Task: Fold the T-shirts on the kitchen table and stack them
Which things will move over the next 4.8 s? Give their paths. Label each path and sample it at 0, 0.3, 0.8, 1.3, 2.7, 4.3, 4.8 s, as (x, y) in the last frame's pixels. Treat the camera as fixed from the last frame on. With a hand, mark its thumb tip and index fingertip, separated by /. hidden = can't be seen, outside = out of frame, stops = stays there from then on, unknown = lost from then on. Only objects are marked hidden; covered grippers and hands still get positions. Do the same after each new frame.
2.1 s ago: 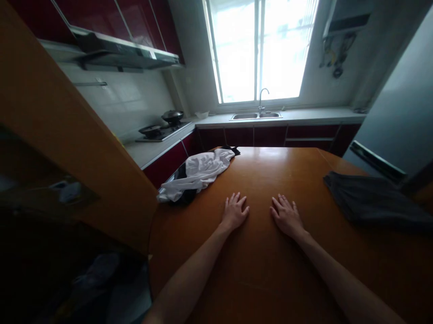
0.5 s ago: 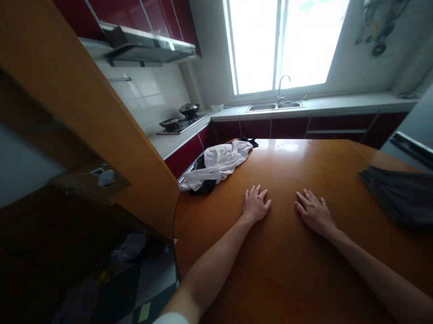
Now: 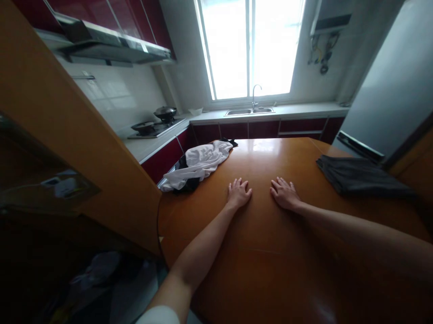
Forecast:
white T-shirt: (202, 161) (202, 161) (205, 157) (239, 170) (260, 180) (273, 202) (272, 209)
left hand: (252, 189)/(248, 182) (241, 179)/(239, 174) (203, 157)/(202, 156) (269, 172)/(268, 169) (238, 189)/(241, 182) (235, 205)/(231, 206) (225, 224)/(225, 218)
right hand: (271, 188)/(272, 181) (271, 188)/(272, 181) (270, 188)/(272, 181) (280, 181)/(281, 173) (317, 174)/(315, 179) (380, 254)/(362, 247) unknown

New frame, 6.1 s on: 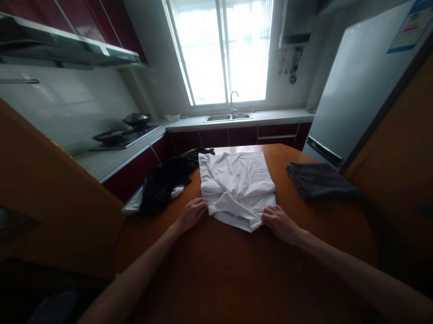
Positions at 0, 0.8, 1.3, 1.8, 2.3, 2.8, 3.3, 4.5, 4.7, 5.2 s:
white T-shirt: (237, 187) (241, 210) (243, 217) (244, 215) (242, 216) (243, 216) (246, 226) (247, 223) (246, 223) (246, 216)
black garment: (166, 178) (166, 178) (166, 178) (166, 178) (166, 178) (166, 178) (166, 178) (166, 178) (166, 178) (174, 166)
left hand: (207, 207)/(210, 208) (217, 261)/(221, 261) (212, 266)/(216, 253) (165, 248)/(166, 247) (181, 289)/(182, 276) (186, 283)/(196, 279) (172, 269)/(173, 251) (211, 175)/(207, 171) (207, 169)/(204, 165) (197, 162)/(193, 161)
right hand: (265, 220)/(265, 225) (298, 249)/(308, 258) (282, 243)/(281, 239) (327, 214)/(326, 216) (333, 262)/(328, 254) (322, 270)/(315, 270) (331, 245)/(328, 226) (268, 172)/(272, 167) stops

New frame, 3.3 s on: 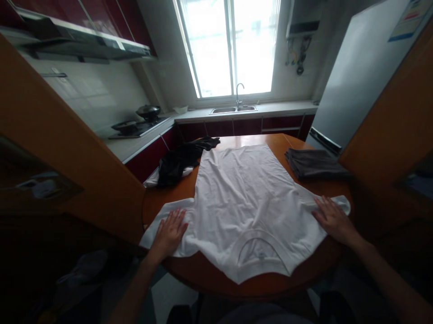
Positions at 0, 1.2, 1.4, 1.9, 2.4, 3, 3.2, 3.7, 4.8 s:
left hand: (185, 223)/(185, 212) (215, 158)/(212, 155) (212, 153)/(210, 151) (203, 147)/(200, 147) (217, 153)/(214, 150) (222, 150)/(220, 146) (234, 166)/(233, 159) (242, 201)/(246, 187) (233, 218)/(238, 202)
right hand: (314, 211)/(315, 199) (267, 156)/(272, 153) (268, 156)/(273, 152) (268, 156)/(272, 153) (267, 148)/(271, 146) (259, 147)/(262, 144) (250, 161)/(251, 156) (252, 203)/(247, 189) (263, 225)/(257, 210)

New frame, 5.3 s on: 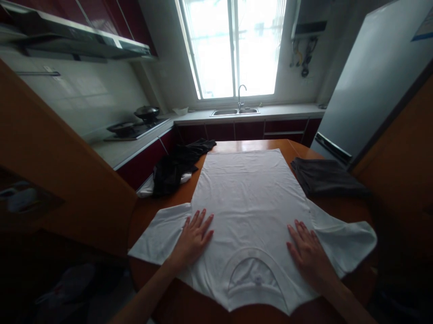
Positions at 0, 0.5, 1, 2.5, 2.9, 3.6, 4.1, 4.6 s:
white T-shirt: (249, 212) (249, 212) (249, 212) (249, 212) (239, 203) (241, 203) stops
left hand: (212, 231)/(213, 215) (186, 237)/(186, 222) (230, 278)/(235, 248) (284, 210)/(286, 197) (284, 209)/(286, 197) (287, 197)/(288, 202) (285, 206)/(293, 200) (290, 225)/(297, 220)
right hand: (290, 242)/(288, 226) (293, 246)/(290, 230) (294, 245)/(290, 228) (281, 258)/(273, 240) (356, 230)/(347, 214) (327, 211)/(333, 216) (303, 224)/(296, 219) (365, 259)/(350, 245)

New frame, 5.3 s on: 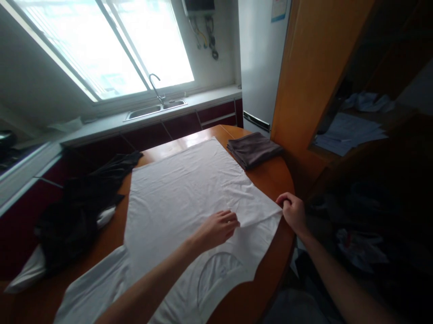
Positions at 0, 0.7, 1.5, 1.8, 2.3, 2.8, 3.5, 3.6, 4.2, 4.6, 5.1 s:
left hand: (234, 227)/(239, 228) (216, 190)/(218, 188) (227, 199)/(228, 192) (228, 231)/(231, 231) (220, 204)/(226, 202) (232, 197)/(232, 184) (223, 193)/(223, 180) (226, 195)/(227, 182) (228, 196)/(228, 183) (228, 196)/(228, 184) (234, 199)/(233, 183)
right hand: (285, 202)/(278, 203) (285, 202)/(279, 203) (284, 202)/(278, 204) (285, 202)/(278, 203) (278, 195)/(271, 194) (235, 190)/(237, 177) (243, 180)/(244, 170) (242, 183)/(243, 172) (279, 189)/(271, 178) (263, 194)/(260, 183) (265, 189)/(262, 183)

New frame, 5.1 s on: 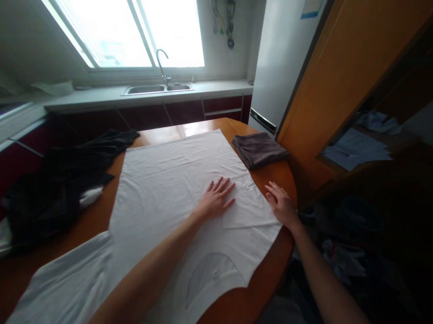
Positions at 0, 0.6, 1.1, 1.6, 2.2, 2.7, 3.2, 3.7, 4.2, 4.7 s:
white T-shirt: (184, 202) (186, 202) (185, 198) (188, 208) (188, 208) (188, 208) (188, 208) (188, 208) (188, 208) (194, 217)
left hand: (234, 198)/(236, 182) (223, 236)/(225, 225) (221, 225)/(223, 226) (233, 199)/(235, 184) (234, 200)/(231, 182) (233, 199)/(229, 180) (216, 184)/(211, 174) (176, 246)/(170, 228) (172, 276)/(167, 253) outside
right hand: (269, 193)/(265, 186) (275, 189)/(268, 186) (279, 188)/(270, 186) (271, 193)/(267, 183) (239, 191)/(246, 177) (241, 188)/(248, 173) (241, 192)/(245, 179) (244, 190)/(246, 177) (237, 206)/(237, 192) (239, 204)/(238, 191)

